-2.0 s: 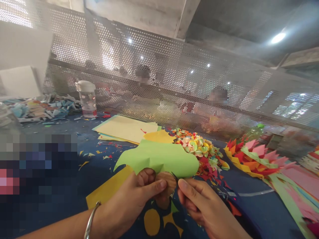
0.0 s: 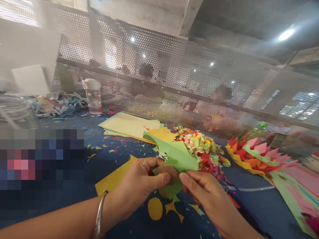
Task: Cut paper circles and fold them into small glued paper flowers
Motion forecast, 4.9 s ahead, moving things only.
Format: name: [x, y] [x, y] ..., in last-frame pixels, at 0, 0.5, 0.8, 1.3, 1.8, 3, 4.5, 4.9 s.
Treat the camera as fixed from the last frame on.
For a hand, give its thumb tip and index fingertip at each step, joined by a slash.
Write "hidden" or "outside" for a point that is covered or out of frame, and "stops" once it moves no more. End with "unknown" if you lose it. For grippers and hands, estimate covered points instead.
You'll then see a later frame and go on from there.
light green paper sheet: [174, 158] [178, 165] [179, 164] [177, 162] [176, 160] [168, 156] [164, 156] [164, 156]
left hand: [176, 177]/[171, 176] [178, 180]/[174, 183] [178, 182]/[174, 191] [177, 185]/[172, 189] [176, 188]/[173, 194] [174, 180]/[171, 185] [177, 187]/[171, 186] [177, 187]/[175, 185]
right hand: [181, 173]/[191, 195] [180, 175]/[193, 197] [180, 176]/[194, 197] [181, 177]/[194, 195] [181, 180]/[195, 198] [183, 176]/[194, 195] stops

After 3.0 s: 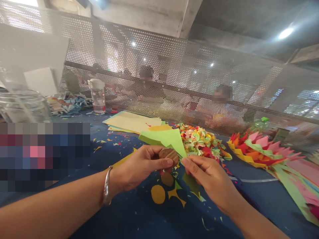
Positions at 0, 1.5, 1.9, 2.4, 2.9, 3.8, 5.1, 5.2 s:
light green paper sheet: [168, 141] [165, 141] [165, 141] [164, 141] [165, 141] [164, 141] [164, 141] [161, 159]
large brown cardboard circle template: [169, 157] [171, 161] [171, 160] [171, 161] [170, 163] [171, 164] [168, 164] [168, 164]
left hand: [174, 162]/[172, 167] [178, 168]/[173, 168] [178, 167]/[176, 167] [176, 169]/[176, 169] [177, 173]/[175, 174] [180, 165]/[177, 173] [178, 169]/[177, 168] [177, 169]/[178, 161]
right hand: [183, 159]/[194, 177] [182, 160]/[193, 178] [183, 160]/[193, 178] [183, 160]/[195, 178] [181, 161]/[194, 179] [180, 164]/[184, 172] [182, 160]/[194, 177] [183, 159]/[195, 176]

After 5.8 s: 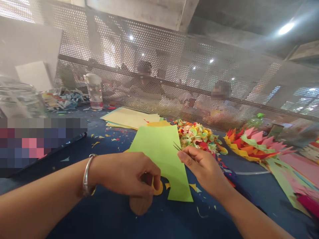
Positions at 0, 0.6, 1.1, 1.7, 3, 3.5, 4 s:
large brown cardboard circle template: [141, 202] [135, 177] [127, 173] stops
small thread snips: [180, 149] [177, 168] [172, 179] [172, 179] [187, 149] [187, 147] [184, 147]
left hand: [152, 193]/[158, 192] [137, 182]/[142, 176] [138, 138]/[134, 129] [140, 130]/[137, 128] [139, 143]/[141, 132] stops
right hand: [179, 152]/[186, 164] [166, 170]/[182, 179] [165, 184]/[178, 188] [164, 184]/[176, 187] [185, 152]/[191, 157] [185, 151]/[189, 155] [184, 153]/[186, 154]

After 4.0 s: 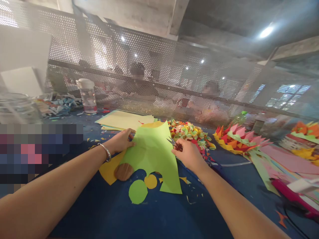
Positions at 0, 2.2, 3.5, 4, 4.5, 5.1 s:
light green paper sheet: [154, 150] [124, 125] stops
small thread snips: [175, 145] [171, 166] [172, 169] [171, 169] hidden hidden
green paper circle: [138, 191] [138, 191] [139, 190] [149, 174] [155, 160] [153, 158]
left hand: [135, 144]/[136, 134] [129, 124]/[126, 121] [138, 200]/[142, 183] [151, 179]/[155, 171] [167, 162]/[160, 156] [167, 161]/[161, 164]
right hand: [175, 150]/[177, 151] [170, 171]/[174, 169] [169, 173]/[177, 172] [170, 174]/[178, 173] [161, 169]/[161, 159] [162, 168]/[162, 172]

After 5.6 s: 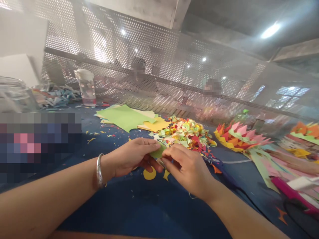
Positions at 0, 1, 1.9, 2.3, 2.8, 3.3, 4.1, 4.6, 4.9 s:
green paper circle: [158, 152] [161, 150] [159, 148] [158, 152] [159, 150] [161, 152] [164, 153] stops
left hand: [164, 145]/[163, 156] [169, 153]/[168, 159] [168, 151]/[164, 156] [166, 159]/[162, 164] [165, 155]/[163, 160] [157, 158]/[155, 160] [155, 159]/[153, 161] [153, 157]/[150, 159] [157, 149]/[156, 149]
right hand: [165, 159]/[164, 162] [168, 154]/[170, 159] [168, 153]/[168, 156] [167, 155]/[169, 161] [166, 157]/[168, 163] [168, 158]/[173, 163] [167, 160]/[173, 165] [172, 158]/[174, 163] [173, 157]/[177, 163]

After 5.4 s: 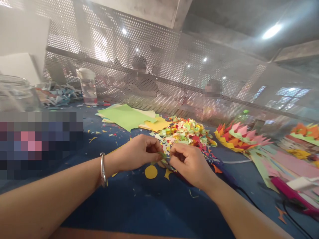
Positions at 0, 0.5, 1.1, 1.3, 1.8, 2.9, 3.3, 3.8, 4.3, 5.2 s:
green paper circle: [165, 156] [160, 151] [162, 151] [162, 153] [165, 150] [167, 150] [166, 151] stops
left hand: [164, 159]/[163, 158] [165, 146]/[157, 146] [166, 148]/[157, 147] [166, 148]/[156, 147] [169, 148]/[165, 149] [168, 153]/[167, 152] [168, 152]/[167, 153] [168, 155]/[166, 156] [169, 160]/[165, 162] [169, 157]/[164, 163]
right hand: [173, 158]/[175, 164] [168, 160]/[164, 159] [167, 158]/[165, 161] [167, 158]/[164, 159] [170, 155]/[169, 156] [170, 152]/[172, 154] [169, 152]/[171, 155] [168, 154]/[169, 153] [169, 153]/[171, 156] [170, 147]/[174, 156]

